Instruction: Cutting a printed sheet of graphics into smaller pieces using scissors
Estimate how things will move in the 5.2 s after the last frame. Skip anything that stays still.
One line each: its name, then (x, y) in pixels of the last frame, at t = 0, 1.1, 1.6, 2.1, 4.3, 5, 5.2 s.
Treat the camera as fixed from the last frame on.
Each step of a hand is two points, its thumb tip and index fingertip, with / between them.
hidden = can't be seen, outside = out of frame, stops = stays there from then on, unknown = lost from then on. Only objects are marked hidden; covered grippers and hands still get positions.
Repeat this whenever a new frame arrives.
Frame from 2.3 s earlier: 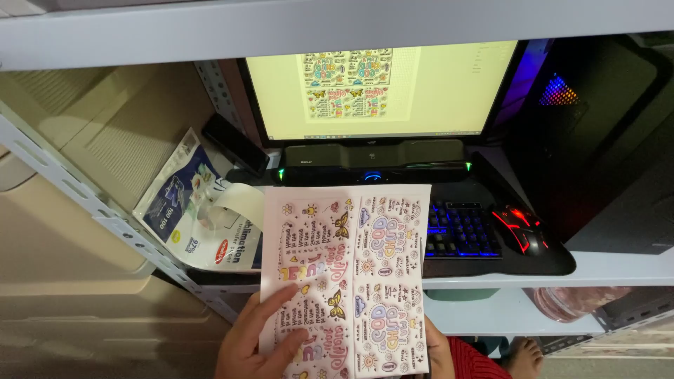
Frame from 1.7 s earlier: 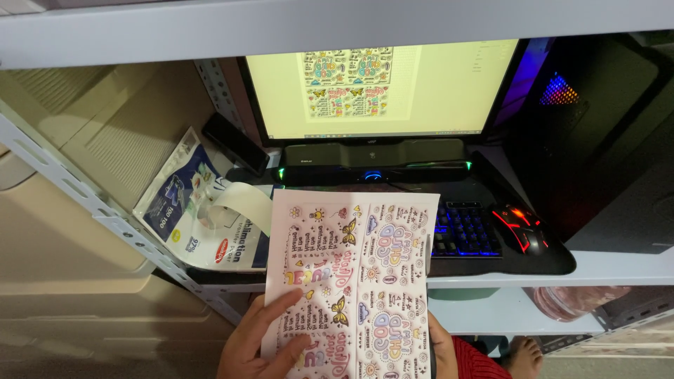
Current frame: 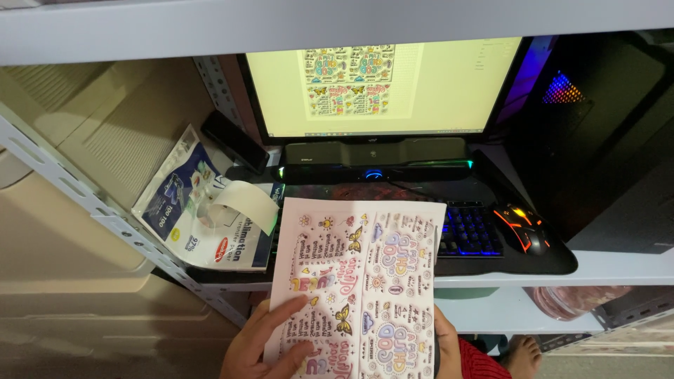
printed sheet of colorful graphics: (355, 298) (363, 303) (361, 296) (356, 279) (294, 242) (307, 246) (306, 246)
black-handled scissors: (436, 347) (442, 341) (438, 343) (412, 320) (406, 337) (415, 316) (416, 315)
left hand: (312, 345)/(307, 300) (316, 351)/(311, 304) (311, 346)/(305, 297) (340, 342)/(332, 316) (253, 301)/(224, 255) (266, 300)/(244, 257) (267, 300)/(244, 256)
right hand: (405, 347)/(423, 298) (404, 340)/(430, 291) (410, 312)/(411, 275) (389, 303)/(397, 273) (405, 357)/(388, 342) (425, 347)/(389, 320) (423, 335)/(390, 319)

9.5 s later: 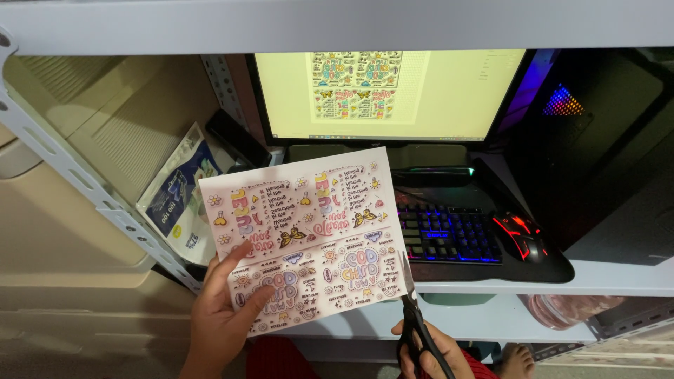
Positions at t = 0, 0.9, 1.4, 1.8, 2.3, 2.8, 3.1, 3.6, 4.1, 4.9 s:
printed sheet of colorful graphics: (306, 242) (308, 241) (307, 241) (307, 241) (307, 240) (317, 249) (317, 254) (319, 252) (332, 259) (327, 250)
black-handled scissors: (412, 312) (412, 312) (412, 312) (412, 311) (412, 312) (417, 313) (417, 313) (418, 315) (424, 322) (419, 317)
left hand: (269, 289)/(252, 246) (270, 288)/(253, 244) (270, 289)/(252, 244) (270, 288)/(251, 244) (269, 289)/(251, 244) (273, 300)/(254, 254) (274, 300)/(254, 253) (275, 299)/(256, 252) (274, 288)/(259, 256) (273, 295)/(264, 260)
right hand: (422, 347)/(391, 330) (419, 347)/(393, 329) (416, 347)/(393, 331) (415, 348)/(393, 331) (413, 347)/(394, 331) (417, 346)/(395, 325) (417, 346)/(395, 326) (414, 345)/(397, 325) (412, 340)/(404, 316) (410, 349)/(395, 320)

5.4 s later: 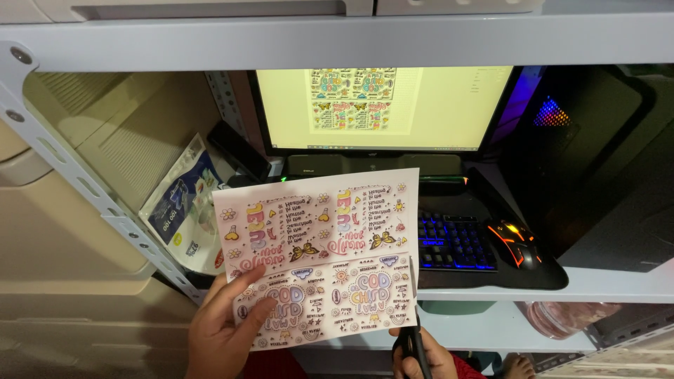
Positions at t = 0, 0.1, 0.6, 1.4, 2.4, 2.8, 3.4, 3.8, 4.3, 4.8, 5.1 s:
printed sheet of colorful graphics: (323, 259) (323, 258) (327, 265) (326, 266) (331, 274) (331, 274) (332, 278) (331, 279) (331, 280) stops
black-handled scissors: (414, 325) (414, 325) (419, 329) (417, 330) (423, 333) (422, 333) (426, 336) stops
left hand: (271, 302)/(261, 269) (271, 303)/(262, 268) (273, 305)/(266, 271) (274, 308)/(265, 273) (276, 317)/(265, 281) (276, 315)/(267, 279) (278, 317)/(270, 280) (277, 320)/(268, 283) stops
right hand: (404, 354)/(391, 329) (404, 352)/(391, 329) (408, 351)/(397, 314) (404, 350)/(396, 317) (408, 352)/(401, 310) (406, 351)/(400, 310) (396, 347)/(406, 307) (394, 347)/(406, 307) (394, 346)/(402, 307) (420, 364)/(411, 307) (421, 364)/(409, 306)

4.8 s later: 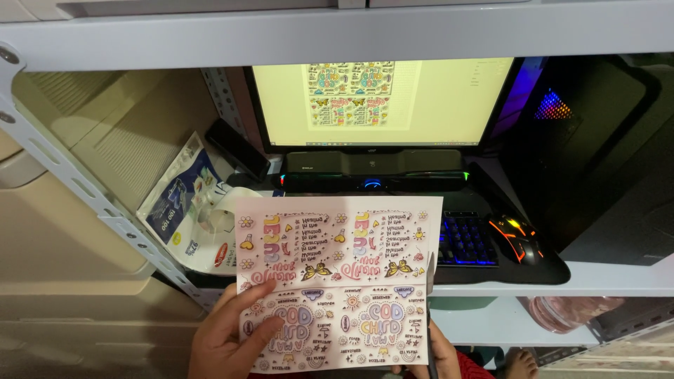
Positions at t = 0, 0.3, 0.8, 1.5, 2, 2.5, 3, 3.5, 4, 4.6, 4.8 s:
printed sheet of colorful graphics: (334, 283) (334, 284) (337, 286) (337, 286) (337, 296) (338, 301) (338, 301) (344, 309) (343, 309) (344, 313) (348, 316)
black-handled scissors: (430, 337) (429, 338) (430, 339) (429, 339) (430, 342) (433, 346) (432, 346) (438, 354) (438, 355) (439, 358) (443, 360)
left hand: (279, 322)/(270, 284) (281, 323)/(272, 285) (282, 325)/(274, 288) (283, 326)/(276, 288) (288, 327)/(275, 284) (290, 333)/(276, 289) (290, 333)/(277, 290) (294, 339)/(286, 296) (294, 338)/(287, 295) (295, 342)/(288, 300) (297, 345)/(290, 301)
right hand: (422, 362)/(413, 304) (424, 362)/(411, 303) (430, 373)/(413, 306) (424, 367)/(410, 305) (407, 356)/(408, 302) (410, 366)/(408, 305) (406, 359)/(409, 303) (414, 363)/(413, 302) (411, 355)/(409, 302) (413, 353)/(414, 302) (414, 366)/(416, 299)

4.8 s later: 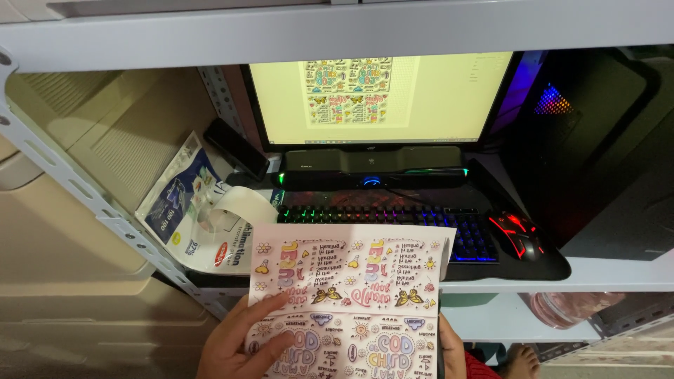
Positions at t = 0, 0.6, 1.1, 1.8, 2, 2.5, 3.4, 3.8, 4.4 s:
printed sheet of colorful graphics: (344, 310) (345, 309) (336, 306) (343, 331) (348, 310) (365, 261) (306, 213) (299, 221) (301, 230)
black-handled scissors: (440, 353) (439, 352) (432, 349) (440, 297) (439, 296) (461, 248) (384, 337) (393, 326) (398, 316)
left hand: (294, 340)/(286, 296) (293, 340)/(286, 295) (286, 334)/(278, 290) (306, 328)/(339, 317) (290, 306)/(318, 268) (313, 286)/(292, 244) (261, 275)/(258, 252) (251, 289)/(243, 266) (255, 295)/(248, 268)
right hand: (412, 359)/(414, 292) (410, 340)/(409, 294) (404, 353)/(405, 292) (410, 316)/(424, 280) (408, 311)/(425, 279) (419, 267)/(435, 248) (382, 352)/(370, 347) (393, 355)/(371, 330) (415, 347)/(373, 329)

